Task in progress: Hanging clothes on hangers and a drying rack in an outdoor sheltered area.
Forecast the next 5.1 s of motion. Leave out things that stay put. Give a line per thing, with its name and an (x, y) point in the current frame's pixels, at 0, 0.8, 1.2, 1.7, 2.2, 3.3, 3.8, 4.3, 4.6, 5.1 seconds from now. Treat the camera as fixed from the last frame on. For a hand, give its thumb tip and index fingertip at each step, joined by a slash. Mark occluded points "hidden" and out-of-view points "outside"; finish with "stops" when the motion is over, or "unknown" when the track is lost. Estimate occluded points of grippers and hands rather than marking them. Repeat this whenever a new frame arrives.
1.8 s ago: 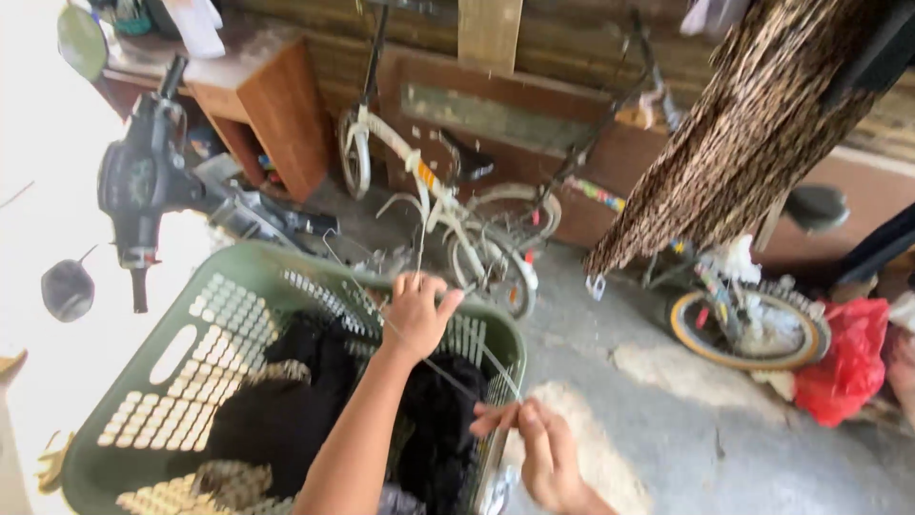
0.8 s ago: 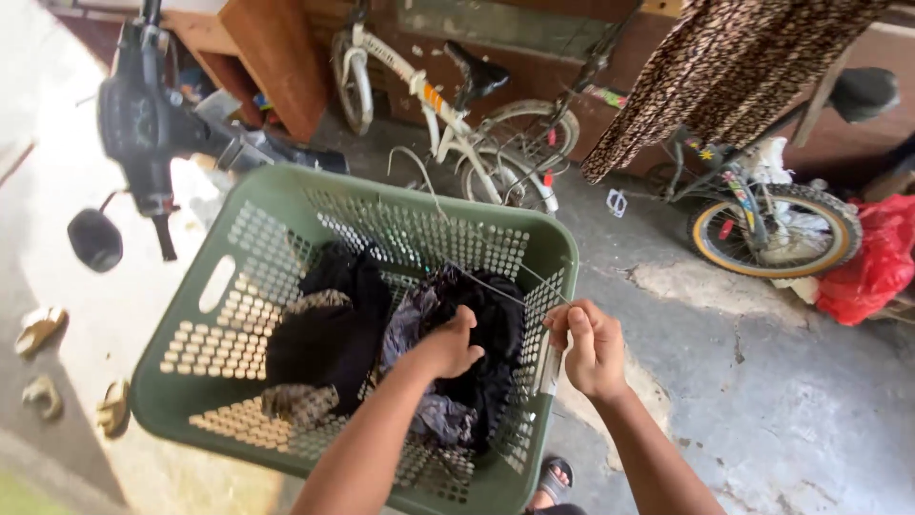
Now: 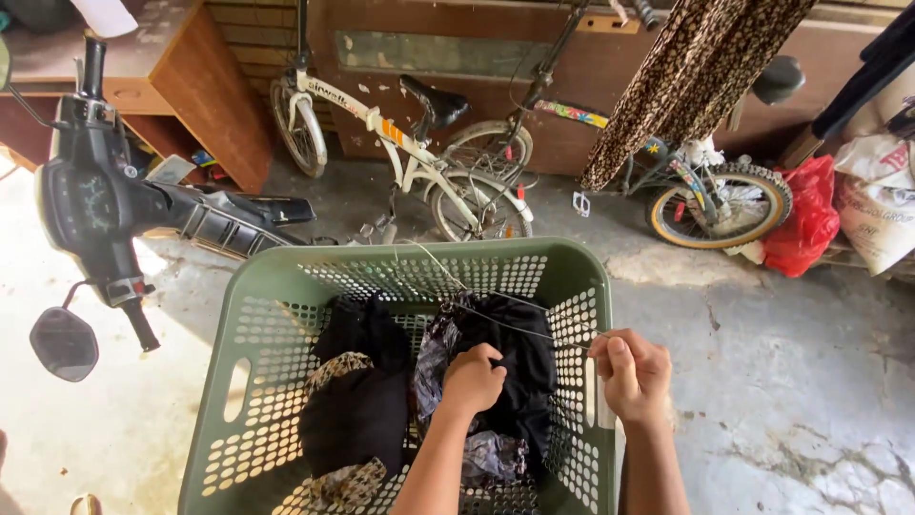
wire clothes hanger: (479, 303) (488, 302) (490, 312) (479, 325) (472, 325) (494, 331) (489, 326) (475, 338) (469, 336) (500, 312)
left hand: (500, 369)/(494, 358) (522, 383)/(507, 358) (518, 374)/(499, 346) (520, 370)/(497, 349) (535, 372)/(507, 351) unknown
right hand: (616, 337)/(594, 352) (605, 331)/(590, 350) (608, 344)/(594, 356) (583, 346)/(576, 353) (582, 336)/(584, 351) (580, 339)/(590, 344) (569, 345)/(576, 353) (585, 337)/(575, 345) (591, 380)/(569, 398) (522, 436)/(516, 382)

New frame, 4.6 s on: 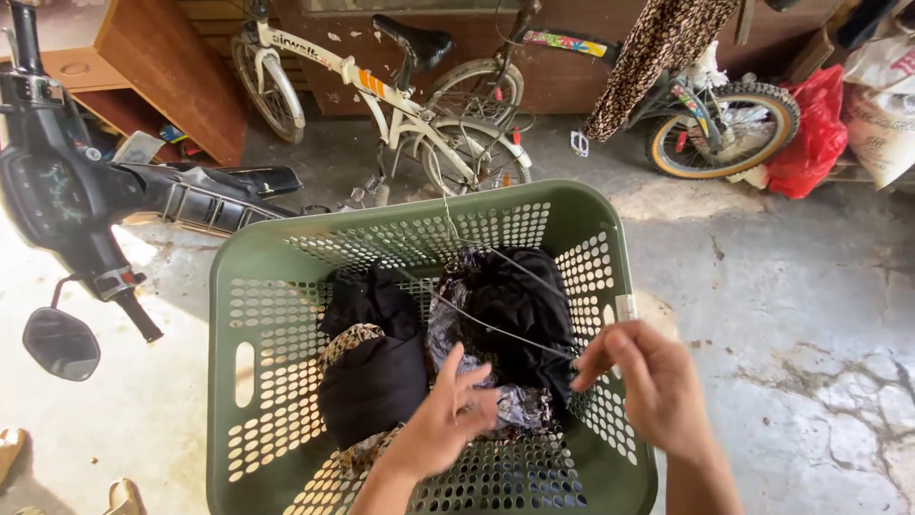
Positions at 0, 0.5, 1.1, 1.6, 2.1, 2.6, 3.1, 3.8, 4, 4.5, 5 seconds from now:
wire clothes hanger: (483, 300) (514, 272) (672, 211) (602, 191) (487, 271) (831, 350) (781, 332) (679, 313) (633, 183) (442, 247) (374, 320)
black T-shirt: (518, 318) (518, 318) (529, 305) (520, 301) (518, 299) (541, 313) (515, 310) (462, 329) (444, 319) (311, 316) (225, 365)
left hand: (486, 399)/(456, 346) (503, 318)/(528, 313) (530, 326)/(524, 318) (464, 295)/(480, 276) (433, 310)/(480, 294) (499, 341)/(490, 307) (402, 293)/(403, 281) (354, 265)/(361, 261) (327, 221)/(344, 216) outside/(15, 206) outside
right hand: (618, 332)/(595, 352) (549, 396)/(537, 341) (602, 348)/(582, 332) (577, 335)/(560, 318) (539, 351)/(546, 332) (622, 335)/(630, 322) (604, 334)/(616, 316) (571, 328)/(570, 303) (546, 314)/(543, 297) (465, 322)/(459, 306) (466, 427)/(461, 392)

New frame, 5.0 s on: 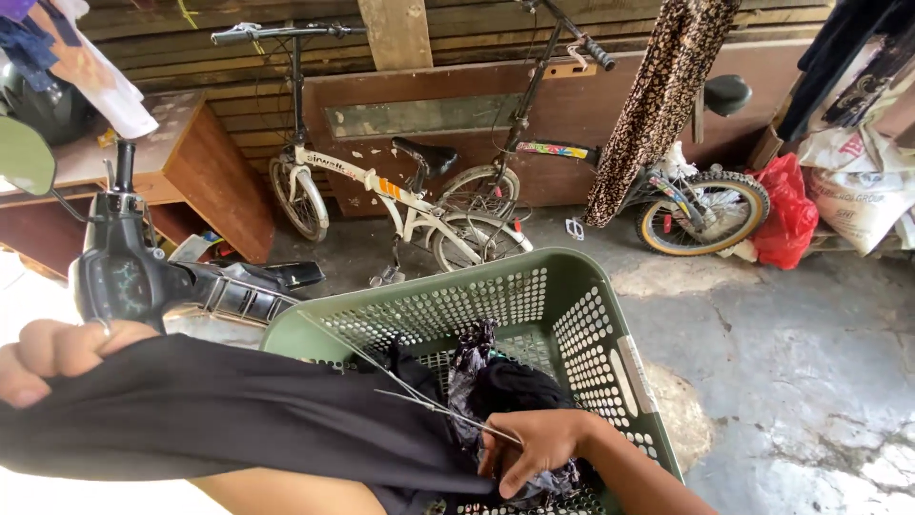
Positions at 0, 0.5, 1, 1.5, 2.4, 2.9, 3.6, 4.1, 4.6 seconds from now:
wire clothes hanger: (407, 383) (433, 318) (462, 311) (713, 175) (658, 192) (494, 292) (463, 346) (441, 365) (435, 359)
black T-shirt: (286, 422) (278, 391) (424, 461) (536, 389) (512, 399) (474, 408) (415, 409) (420, 422) (413, 426)
left hand: (14, 388)/(52, 407) outside/(9, 382) unknown
right hand: (499, 487)/(491, 453) (476, 442)/(474, 412) (471, 411)/(465, 389) (598, 316)/(595, 296) (587, 340)/(587, 314) (548, 395)/(545, 377) (558, 384)/(552, 377) (559, 392)/(555, 389) (565, 400)/(563, 400)

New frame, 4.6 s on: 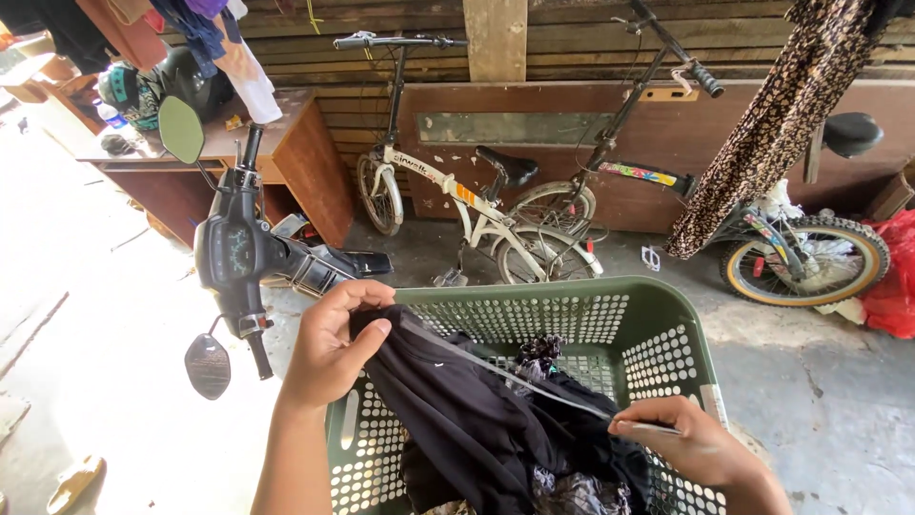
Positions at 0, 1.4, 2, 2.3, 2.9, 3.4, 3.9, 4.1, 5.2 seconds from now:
wire clothes hanger: (486, 368) (530, 342) (537, 297) (552, 309) (585, 305) (554, 318) (555, 342) (558, 344) (555, 325)
black T-shirt: (465, 426) (489, 410) (494, 384) (517, 391) (519, 396) (543, 389) (529, 412) (549, 407) (546, 389)
left hand: (387, 324)/(389, 294) (472, 275)/(479, 265) (526, 257)/(533, 251) (560, 291)/(574, 283) (570, 263)/(584, 265) (543, 304)/(551, 297) (552, 334)/(565, 322) (546, 339)/(555, 318) (545, 294)/(551, 300)
right hand: (616, 431)/(614, 432) (636, 369)/(625, 377) (623, 311)/(611, 325) (629, 312)/(626, 312) (570, 350)/(563, 353) (662, 322)/(650, 316) (613, 341)/(604, 330) (613, 369)/(603, 340) (665, 325)/(661, 318)

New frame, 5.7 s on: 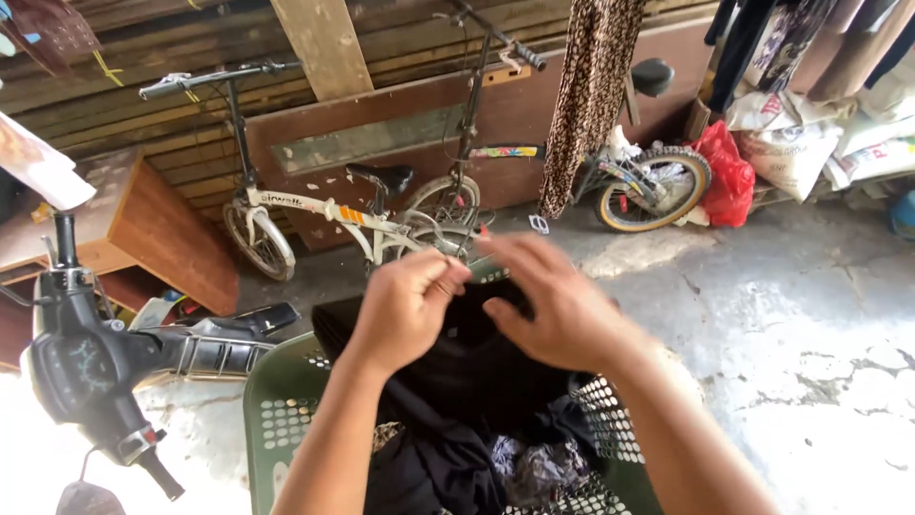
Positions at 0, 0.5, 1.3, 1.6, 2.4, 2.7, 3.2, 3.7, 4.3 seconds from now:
wire clothes hanger: (465, 300) (453, 287) (524, 197) (533, 199) (505, 222) (516, 239) (524, 204) (576, 203) (578, 191)
black T-shirt: (465, 386) (475, 373) (501, 321) (505, 327) (525, 341) (528, 360) (540, 347) (566, 328) (550, 325)
left hand: (466, 276)/(463, 282) (442, 264)/(439, 248) (348, 229)/(343, 219) (344, 222)/(350, 225) (474, 215)/(479, 171) (527, 207)/(535, 193) (532, 161)/(539, 135) (464, 182)/(458, 176) (436, 157)/(431, 167)
right hand: (493, 310)/(483, 245) (574, 279)/(568, 267) (662, 200)/(659, 188) (675, 210)/(673, 201) (657, 239)/(651, 229) (639, 244)/(636, 224) (661, 220)/(659, 203) (739, 193)/(738, 181) (698, 217)/(696, 204)

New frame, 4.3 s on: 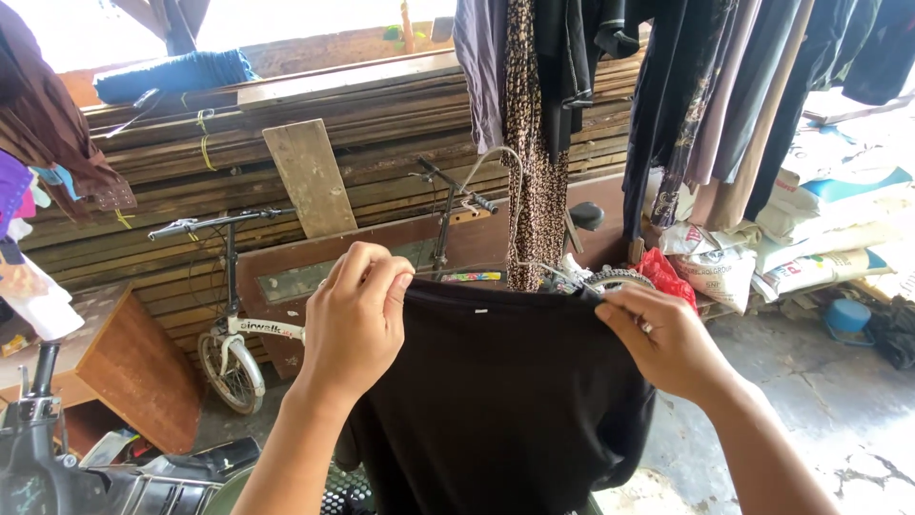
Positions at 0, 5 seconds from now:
left hand: (407, 271)/(404, 277) (531, 380)/(526, 348)

